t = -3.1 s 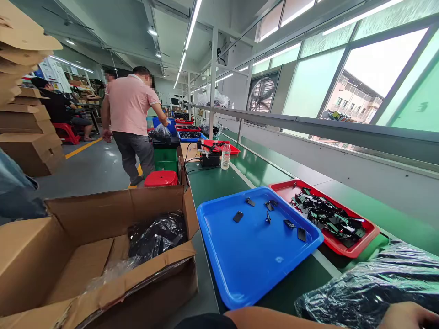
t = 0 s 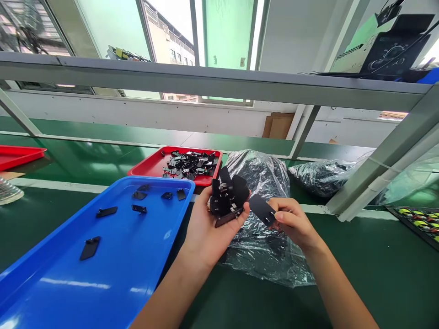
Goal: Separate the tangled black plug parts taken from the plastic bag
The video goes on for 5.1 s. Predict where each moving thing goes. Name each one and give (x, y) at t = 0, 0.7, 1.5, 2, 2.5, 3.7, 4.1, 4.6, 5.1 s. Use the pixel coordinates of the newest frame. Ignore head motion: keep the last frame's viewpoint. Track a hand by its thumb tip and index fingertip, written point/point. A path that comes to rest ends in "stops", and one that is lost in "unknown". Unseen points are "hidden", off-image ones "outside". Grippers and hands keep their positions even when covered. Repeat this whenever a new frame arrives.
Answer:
bunch of black plug parts: (228, 196) (232, 197) (243, 201) (243, 202) (244, 204) (240, 203) (241, 201) (237, 189) (231, 202)
black plug part: (262, 209) (261, 204) (286, 214) (290, 202) (292, 203) (281, 213) (281, 203) (284, 307) outside
left hand: (221, 187)/(229, 182) (223, 187)/(229, 185) (236, 192)/(241, 194) (235, 191)/(243, 192) (235, 191)/(244, 191) (233, 192)/(243, 191) (234, 192)/(239, 191) (223, 191)/(240, 176) (213, 205)/(234, 203)
right hand: (272, 216)/(280, 227) (270, 203)/(278, 218) (269, 210)/(281, 224) (295, 180)/(285, 187) (299, 193)/(293, 190) (258, 212)/(261, 207) (261, 204)/(265, 210) (263, 324)/(255, 295) outside/(260, 327)

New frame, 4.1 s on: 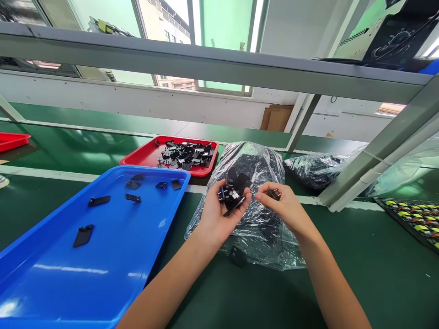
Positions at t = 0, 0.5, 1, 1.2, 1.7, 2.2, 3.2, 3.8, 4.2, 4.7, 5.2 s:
bunch of black plug parts: (234, 192) (230, 181) (223, 192) (233, 209) (228, 252) (230, 251) (232, 257) (231, 255) (230, 255) (236, 269) (238, 272)
black plug part: (274, 194) (272, 290) (263, 328) (279, 258) (268, 244) (270, 243) (267, 246) (264, 249) (276, 242) (265, 249) (263, 250)
left hand: (227, 183)/(233, 182) (216, 182)/(234, 168) (206, 195)/(226, 193) (219, 200)/(231, 205) (229, 239)/(234, 242) (228, 237)/(238, 236) (236, 243)/(245, 243) (232, 238)/(244, 240) (232, 238)/(244, 240) (242, 250)/(254, 255) (248, 254)/(255, 263)
right hand: (254, 195)/(257, 201) (251, 305)/(245, 280) (248, 323)/(249, 307) (261, 262)/(262, 249) (257, 246)/(256, 237) (260, 241)/(255, 232) (253, 245)/(257, 251) (254, 244)/(256, 249) (270, 237)/(272, 244) (257, 242)/(260, 246) (250, 251)/(256, 255)

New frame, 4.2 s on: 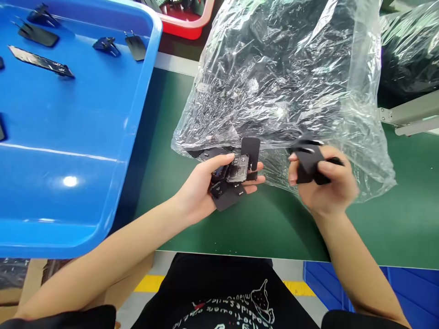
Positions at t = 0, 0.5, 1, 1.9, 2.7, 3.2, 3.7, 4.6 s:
bunch of black plug parts: (233, 176) (240, 193) (243, 196) (241, 198) (240, 206) (246, 173) (237, 176) (229, 193)
black plug part: (325, 171) (289, 174) (285, 174) (284, 171) (270, 184) (217, 164) (119, 129) hidden
left hand: (238, 155)/(257, 159) (253, 172)/(269, 179) (261, 178)/(268, 187) (265, 177)/(268, 186) (259, 199)/(262, 201) (262, 182)/(261, 181) (258, 189)/(252, 188) (244, 172)/(246, 183)
right hand: (313, 163)/(312, 172) (277, 163)/(281, 168) (264, 174)/(271, 178) (267, 169)/(268, 171) (252, 185)/(260, 189) unknown

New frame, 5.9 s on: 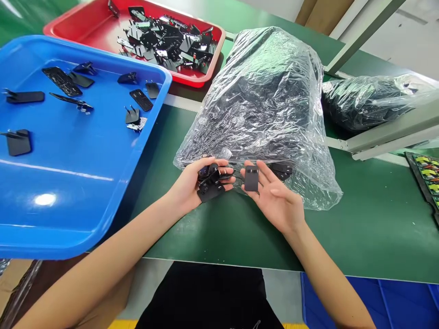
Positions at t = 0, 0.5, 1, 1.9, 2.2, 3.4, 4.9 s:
bunch of black plug parts: (211, 181) (216, 190) (220, 196) (217, 195) (220, 196) (220, 194) (219, 202)
black plug part: (251, 179) (259, 193) (253, 197) (255, 207) (264, 206) (245, 209) (243, 219)
left hand: (217, 159)/(227, 163) (224, 166)/(231, 176) (230, 173)/(238, 184) (235, 178)/(240, 186) (233, 177)/(241, 184) (225, 172)/(239, 176) (226, 176)/(235, 179)
right hand: (268, 190)/(258, 164) (257, 184)/(251, 178) (243, 198)/(239, 193) (241, 208)/(236, 205) (254, 188)/(259, 204) (235, 207)/(235, 203) (229, 220)/(230, 208)

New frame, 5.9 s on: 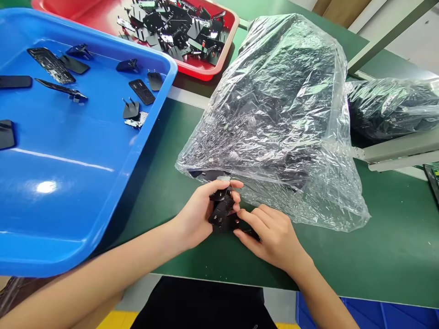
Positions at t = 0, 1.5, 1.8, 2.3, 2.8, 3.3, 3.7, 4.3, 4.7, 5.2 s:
bunch of black plug parts: (223, 210) (233, 216) (230, 204) (235, 210) (234, 205) (233, 207) (232, 203) (241, 207) (247, 211) (243, 213)
black plug part: (250, 230) (272, 217) (291, 213) (276, 201) (264, 230) (284, 212) (286, 211) (279, 229) (272, 230) (273, 229)
left hand: (231, 184)/(240, 186) (242, 195)/(258, 203) (234, 184)/(250, 186) (236, 188)/(253, 189) (237, 187)/(254, 187) (240, 189)/(260, 192) (236, 187)/(256, 188) (247, 206)/(248, 206) (251, 212)/(251, 208) (252, 220)/(246, 213)
right hand: (237, 229)/(238, 218) (253, 218)/(253, 202) (310, 194)/(283, 194) (263, 202)/(267, 194) (248, 221)/(244, 219) (285, 187)/(282, 196) (292, 187)/(284, 194) (278, 204)/(269, 202) (255, 212)/(252, 206) (254, 210)/(255, 210)

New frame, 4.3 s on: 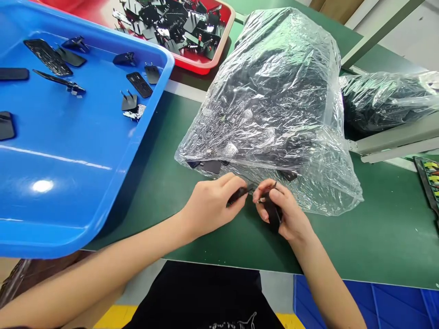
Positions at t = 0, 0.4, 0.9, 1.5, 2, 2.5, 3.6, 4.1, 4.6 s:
black plug part: (273, 212) (267, 214) (267, 214) (273, 213) (275, 213) (278, 207) (273, 210) (272, 211) (263, 204)
left hand: (243, 193)/(244, 193) (246, 199)/(247, 196) (248, 206)/(242, 200) (255, 196)/(248, 198) (254, 204)/(252, 204) (254, 202)/(250, 198) (251, 201)/(237, 203) (250, 197)/(239, 197) (247, 201)/(243, 200)
right hand: (272, 189)/(264, 189) (250, 198)/(248, 193) (250, 197)/(251, 198) (255, 197)/(257, 197) (258, 202)/(259, 202) (263, 198)/(264, 197) (257, 192)/(257, 194) (256, 191)/(260, 195) (246, 201)/(248, 200)

